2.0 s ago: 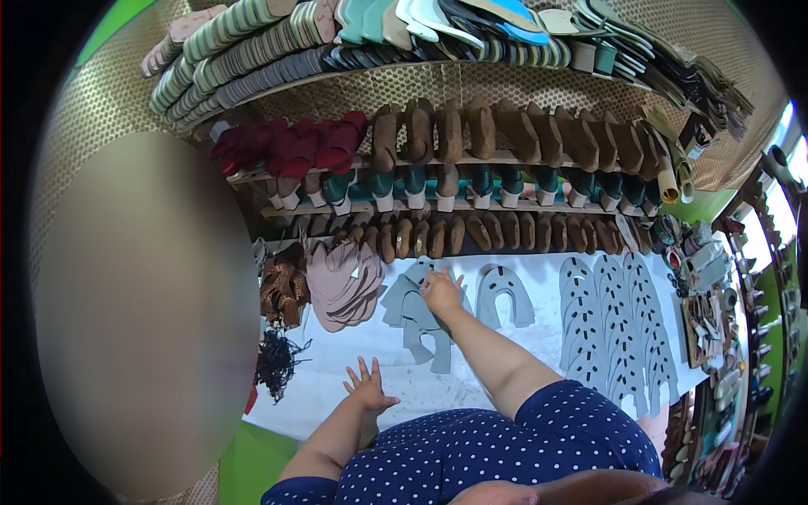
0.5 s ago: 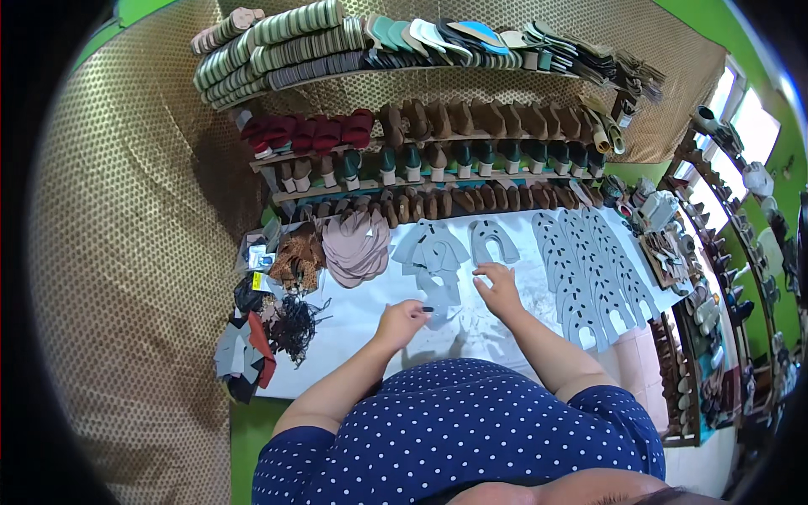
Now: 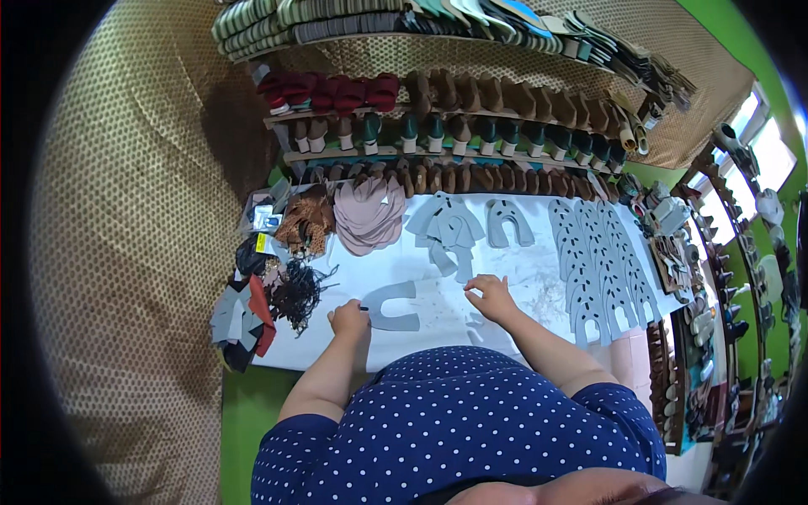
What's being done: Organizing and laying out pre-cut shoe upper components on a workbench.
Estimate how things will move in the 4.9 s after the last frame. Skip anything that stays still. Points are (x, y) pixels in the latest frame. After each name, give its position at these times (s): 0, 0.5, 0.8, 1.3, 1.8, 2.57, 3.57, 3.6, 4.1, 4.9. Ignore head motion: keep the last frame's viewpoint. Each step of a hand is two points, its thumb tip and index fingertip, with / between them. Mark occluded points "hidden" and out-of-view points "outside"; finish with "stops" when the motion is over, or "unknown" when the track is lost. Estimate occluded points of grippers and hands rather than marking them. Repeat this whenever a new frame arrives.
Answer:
left hand: (366, 315)/(359, 306) (372, 327)/(363, 304) (321, 313)/(311, 294) (280, 303)/(284, 297) (277, 302)/(281, 301) (304, 292)/(304, 290) (379, 338)/(369, 311) (380, 339)/(370, 311) (379, 341)/(371, 315) (376, 325)/(363, 310)
right hand: (467, 295)/(467, 293) (470, 338)/(463, 303) unknown

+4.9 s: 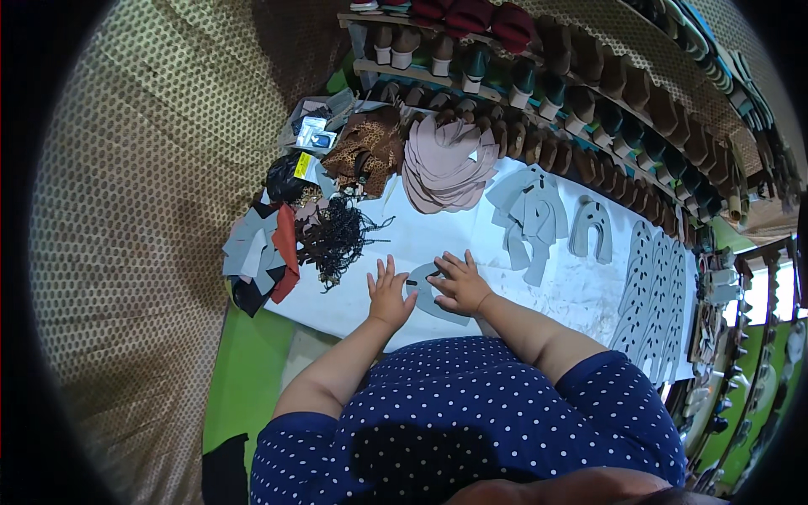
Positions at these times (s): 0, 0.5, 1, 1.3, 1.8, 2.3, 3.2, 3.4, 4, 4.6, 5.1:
gray U-shaped shoe upper: (423, 289) (426, 293) (429, 295) (437, 293) stops
left hand: (417, 296)/(407, 273) (424, 282)/(419, 281) (427, 277)/(425, 278) (427, 283)/(426, 282) (424, 282)/(423, 281) (425, 279)/(420, 275) (423, 282)/(421, 280) (423, 279)/(420, 280) (423, 281)/(420, 276) (421, 285)/(416, 277) (409, 283)/(408, 274)
right hand: (439, 301)/(431, 280) (438, 299)/(431, 279) (438, 295)/(430, 277) (439, 294)/(433, 274) (441, 289)/(436, 277) (443, 290)/(432, 273) (445, 289)/(427, 273) (444, 288)/(428, 273) (439, 288)/(428, 272) (440, 288)/(428, 272) (443, 283)/(436, 257)

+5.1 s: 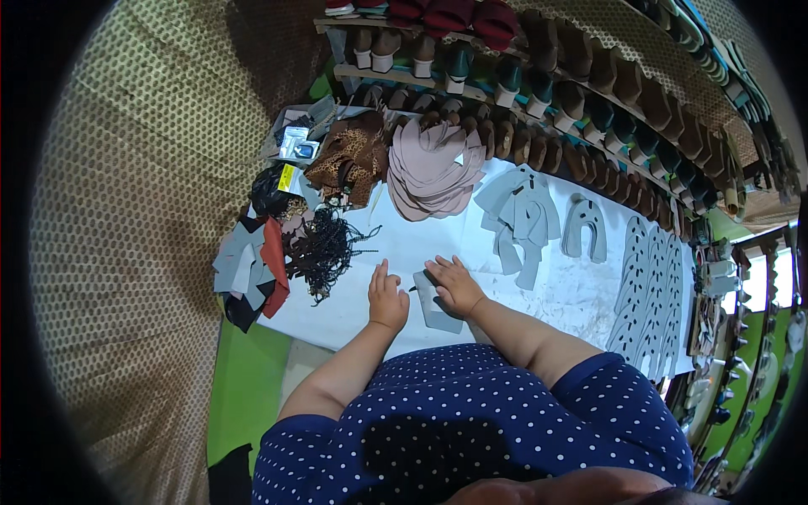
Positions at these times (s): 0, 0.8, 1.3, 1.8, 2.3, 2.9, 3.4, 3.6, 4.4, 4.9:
gray U-shaped shoe upper: (428, 300) (426, 298) (416, 295) (416, 295) (416, 295) (411, 289) (414, 286) (415, 287) (418, 287) (427, 289)
small black strip: hidden hidden hidden hidden hidden (408, 311) (416, 296) (418, 298) (420, 302) hidden
left hand: (400, 292)/(398, 282) (426, 311)/(421, 281) (296, 276)/(289, 259) (294, 268)/(294, 263) (322, 287)/(321, 285) (405, 326)/(402, 318) (406, 326)/(409, 293) (408, 328)/(415, 300) (411, 301)/(401, 296) (412, 308)/(413, 301)
right hand: (435, 291)/(426, 265) (432, 293)/(429, 267) (436, 291)/(433, 266) (438, 290)/(435, 265) (435, 290)/(431, 265) (409, 330)/(410, 325) (423, 302)/(426, 304) (424, 303)/(427, 303) (427, 321)/(421, 300) (425, 323)/(420, 301)

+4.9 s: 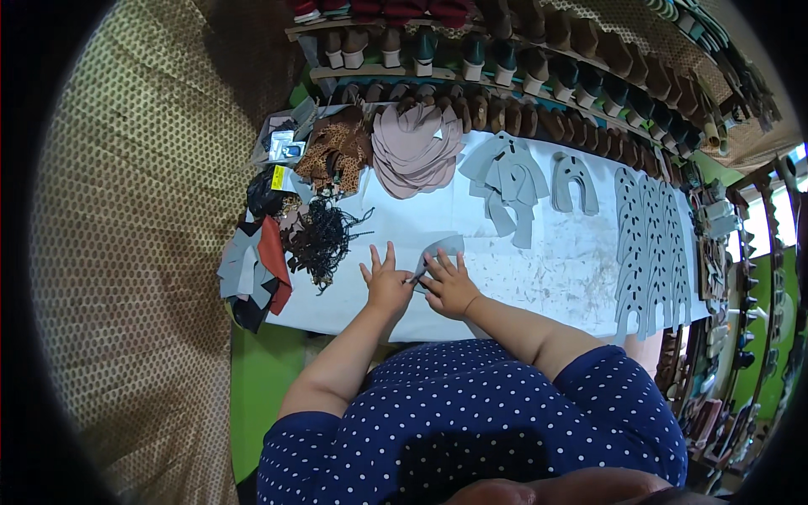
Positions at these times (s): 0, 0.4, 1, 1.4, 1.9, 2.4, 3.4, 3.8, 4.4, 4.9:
gray U-shaped shoe upper: (427, 263) (431, 258) (431, 257) (429, 258) (432, 257) (402, 261) (373, 243) stops
left hand: (415, 284)/(415, 278) (410, 282)/(412, 278) (414, 277)/(411, 278) (410, 270)/(408, 272) (408, 295)/(412, 280) (388, 272)/(384, 277) (323, 296)/(294, 275) (321, 287)/(288, 273) stops
right hand: (429, 298)/(421, 277) (427, 300)/(424, 283) (429, 298)/(425, 283) (429, 297)/(425, 284) (429, 297)/(425, 282) (430, 292)/(428, 257) (431, 289)/(428, 263) (435, 287)/(431, 262) (425, 301)/(419, 267) (373, 294)/(357, 259)

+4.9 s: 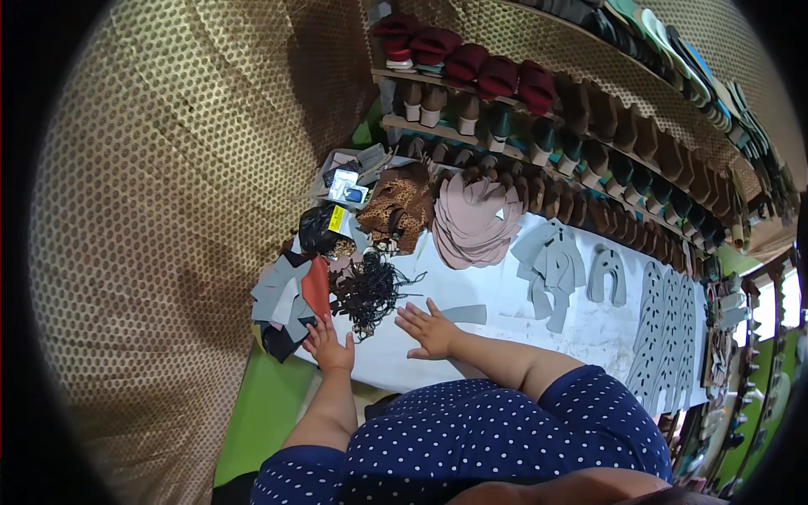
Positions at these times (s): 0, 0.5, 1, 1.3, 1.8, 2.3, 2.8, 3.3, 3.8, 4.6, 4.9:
gray U-shaped shoe upper: (457, 316) (457, 316) (457, 316) (457, 316) (457, 316) (457, 316) (457, 316) (457, 316) (457, 316) (457, 316) (428, 346)

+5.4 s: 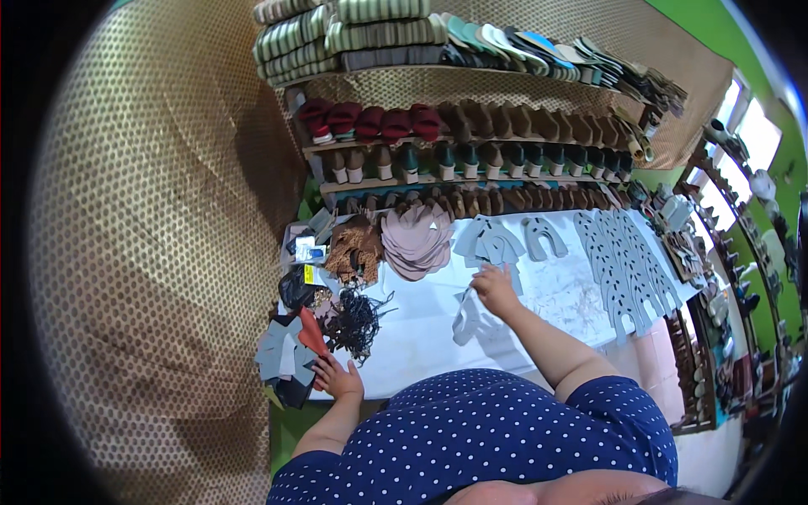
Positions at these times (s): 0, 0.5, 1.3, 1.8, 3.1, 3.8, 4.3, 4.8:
gray U-shaped shoe upper: (466, 306) (555, 271) (540, 233) (534, 234) (539, 228) stops
gray U-shaped shoe upper: hidden hidden hidden hidden hidden (472, 246) (482, 246) (516, 244)
left hand: (351, 363)/(323, 352) (386, 335)/(357, 322) (460, 339)/(422, 310) (458, 344)/(420, 314) (461, 344)/(422, 313) (465, 342)/(428, 312) stops
right hand: (477, 291)/(473, 288) (564, 261)/(563, 257) (545, 227)/(543, 227) (532, 228)/(534, 218) (504, 247)/(503, 244) (479, 244)/(475, 242) (491, 240)/(489, 238) (531, 243)/(531, 241)

